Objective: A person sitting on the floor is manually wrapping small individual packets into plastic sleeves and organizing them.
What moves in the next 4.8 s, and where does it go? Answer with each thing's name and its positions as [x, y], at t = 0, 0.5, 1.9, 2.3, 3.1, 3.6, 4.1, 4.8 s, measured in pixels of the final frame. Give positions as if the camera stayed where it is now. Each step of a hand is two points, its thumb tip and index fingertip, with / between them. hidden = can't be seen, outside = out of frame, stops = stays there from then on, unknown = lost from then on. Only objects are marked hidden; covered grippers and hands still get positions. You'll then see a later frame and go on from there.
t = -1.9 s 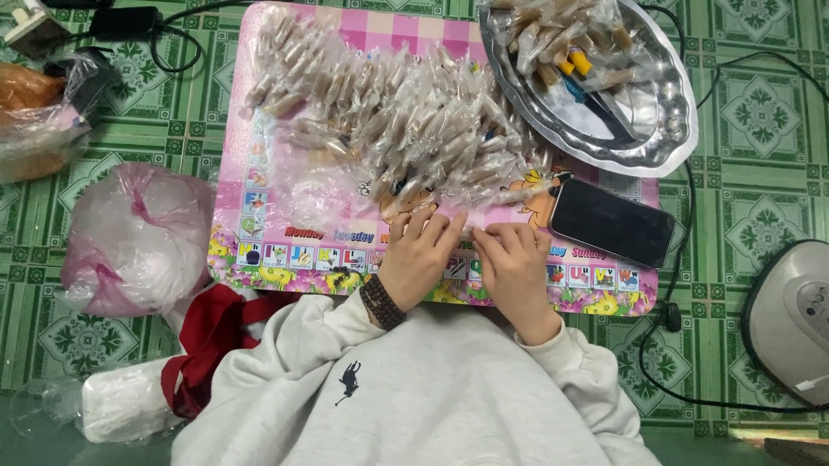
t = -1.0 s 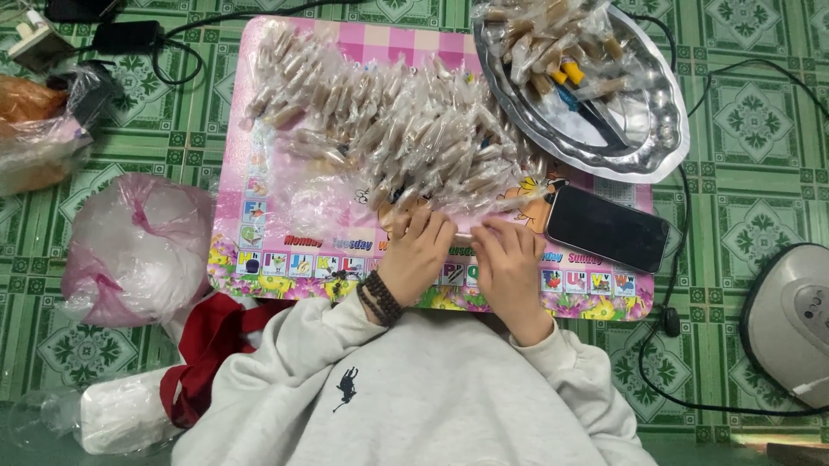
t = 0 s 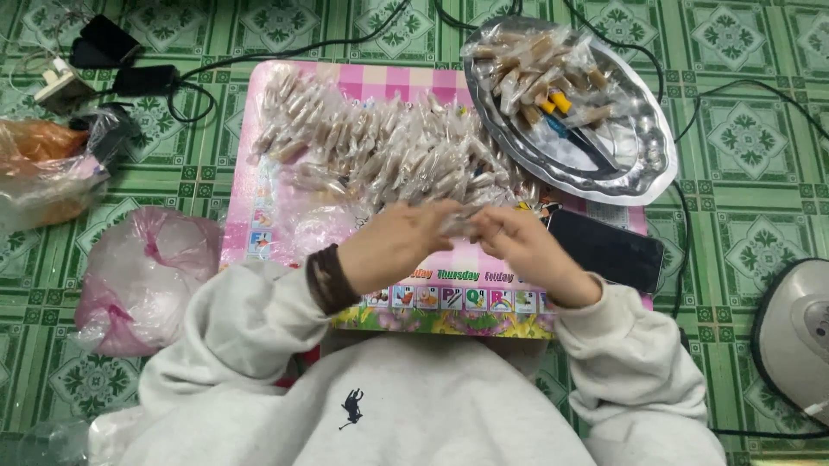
small brown packet in clear plastic: [460, 220] [464, 200] [451, 226] hidden hidden hidden hidden hidden
small brown packet in clear plastic: hidden hidden hidden hidden hidden [498, 157] [447, 204] [466, 206]
left hand: [447, 230]/[460, 209] [445, 210]/[455, 193] [441, 222]/[432, 227] [401, 154]/[383, 169] [284, 223]/[287, 210] [395, 215]/[401, 191] [449, 190]/[450, 180] [453, 203]/[463, 180]
right hand: [480, 227]/[466, 240] [478, 199]/[461, 200] [466, 204]/[464, 246] [467, 197]/[463, 197] [615, 114]/[614, 98] [503, 167]/[488, 151] [460, 214]/[449, 215] [475, 206]/[475, 214]

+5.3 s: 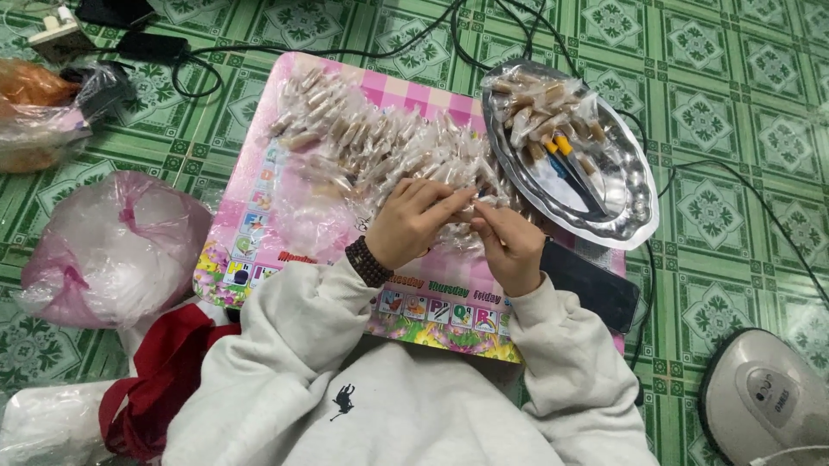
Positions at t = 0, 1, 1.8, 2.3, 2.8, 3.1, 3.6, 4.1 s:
left hand: [463, 209]/[476, 188] [463, 215]/[475, 207] [439, 192]/[423, 147] [443, 196]/[418, 142] [460, 210]/[440, 151] [463, 219]/[475, 206] [455, 202]/[456, 192] [442, 183]/[448, 177]
right hand: [472, 217]/[472, 201] [499, 203]/[464, 224] [464, 212]/[474, 182] [468, 209]/[474, 203] [477, 207]/[480, 203] [485, 202]/[486, 197] [470, 214]/[472, 202] [475, 217]/[468, 197]

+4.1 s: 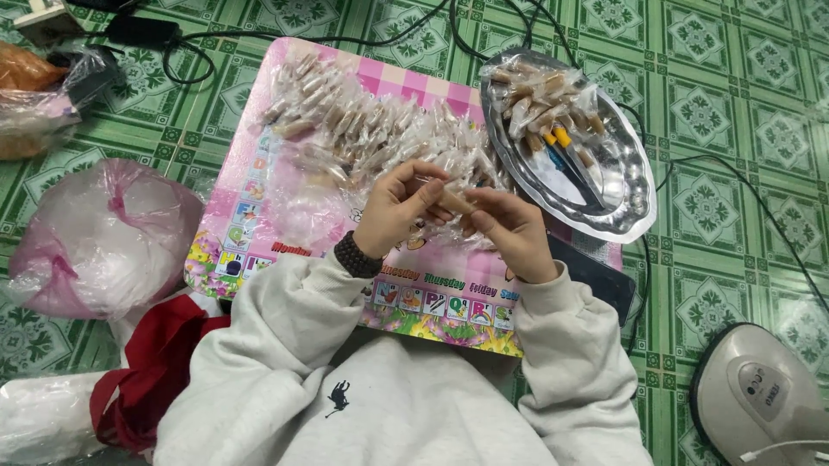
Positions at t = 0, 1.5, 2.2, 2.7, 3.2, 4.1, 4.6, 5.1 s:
small brown packet in clear plastic: [455, 202] [454, 199] [445, 205] [438, 210] [329, 225] [442, 283] [458, 291] [460, 292]
left hand: [440, 179]/[446, 173] [455, 199]/[448, 180] [478, 215]/[487, 207] [441, 221]/[438, 204] [290, 229]/[294, 224] [433, 270]/[429, 274] [451, 315]/[451, 287] [453, 286]/[455, 280]
right hand: [473, 215]/[466, 193] [462, 219]/[464, 188] [488, 207]/[467, 187] [439, 219]/[441, 203] [370, 254]/[358, 222] [457, 301]/[456, 293] [468, 301]/[468, 301] [459, 306]/[462, 300]

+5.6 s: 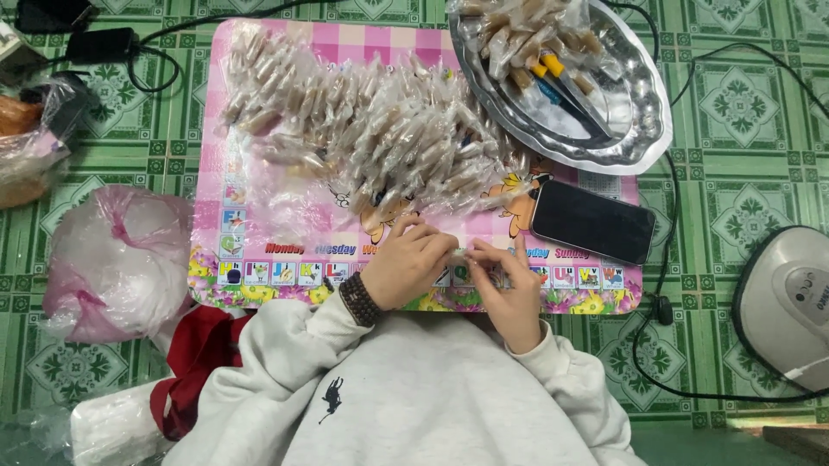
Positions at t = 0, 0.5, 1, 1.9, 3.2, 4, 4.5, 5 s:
small brown packet in clear plastic: [461, 254] [463, 254] [454, 258] [456, 259] [451, 250] [450, 243] [451, 245] [444, 262]
left hand: [453, 249]/[454, 244] [456, 251]/[454, 252] [456, 258]/[451, 257] [441, 260]/[442, 255] [453, 254]/[443, 248] [445, 238]/[442, 233] [443, 241]/[436, 241] [435, 273]/[436, 253]
right hand: [472, 263]/[470, 257] [473, 256]/[488, 230] [460, 264]/[454, 259] [465, 268]/[461, 256] [455, 254]/[454, 242] [450, 251]/[452, 230] [453, 250]/[451, 239] [455, 267]/[447, 258]

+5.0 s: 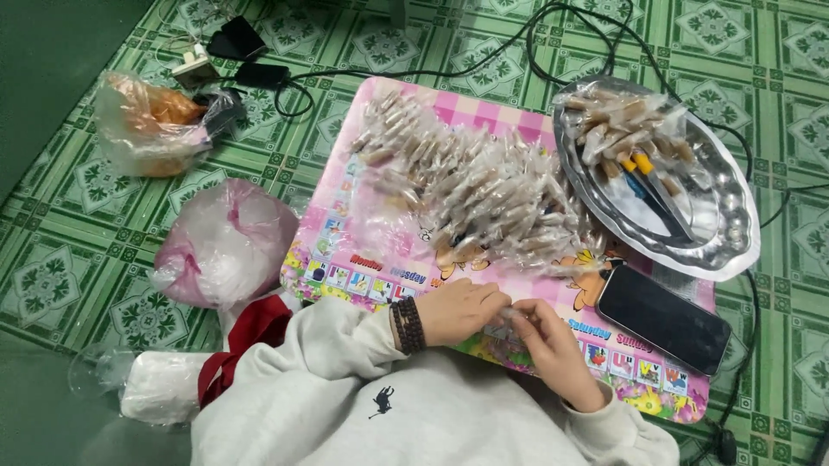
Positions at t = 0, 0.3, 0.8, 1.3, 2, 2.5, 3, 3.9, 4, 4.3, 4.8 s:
small brown packet in clear plastic: [506, 315] [506, 326] [500, 317] [515, 323] [511, 299] [511, 305] [521, 313] [500, 308] [497, 310] [474, 309] [409, 282]
left hand: [497, 322]/[502, 304] [487, 322]/[491, 311] [485, 324]/[478, 329] [501, 319]/[494, 308] [498, 292]/[502, 291] [503, 292]/[502, 285] [493, 303]/[531, 302] [489, 300]/[498, 290] [484, 302]/[491, 296] [454, 315]/[467, 286] [385, 290]/[393, 292]
right hand: [516, 323]/[509, 313] [518, 330]/[510, 313] [521, 337]/[506, 305] [525, 328]/[517, 348] [534, 308]/[512, 299] [524, 315]/[505, 308] [535, 304]/[522, 330] [517, 316]/[495, 295] [513, 318]/[497, 288] [492, 316]/[483, 304] [434, 304]/[412, 268]

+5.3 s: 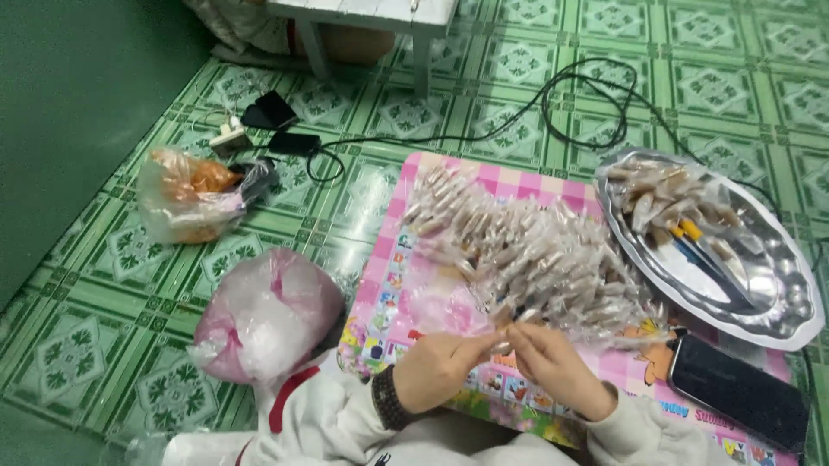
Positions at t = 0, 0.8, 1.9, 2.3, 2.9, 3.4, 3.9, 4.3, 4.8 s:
small brown packet in clear plastic: hidden hidden hidden hidden [584, 273] [594, 300] [558, 344] [562, 359] [560, 361]
left hand: [483, 361]/[501, 331] [500, 224]/[501, 188] [553, 247]/[547, 246] [549, 250]/[544, 245] [566, 273]/[569, 259] [589, 308]/[584, 280] [563, 351]/[566, 356] [552, 370]/[559, 356] [551, 368]/[558, 356]
right hand: [513, 336]/[513, 359] [588, 322]/[583, 315] [597, 302]/[594, 301] [601, 294]/[596, 290] [607, 292]/[635, 271] [593, 307]/[604, 301] [568, 362]/[561, 350] [567, 381]/[562, 352] [566, 373]/[563, 353]

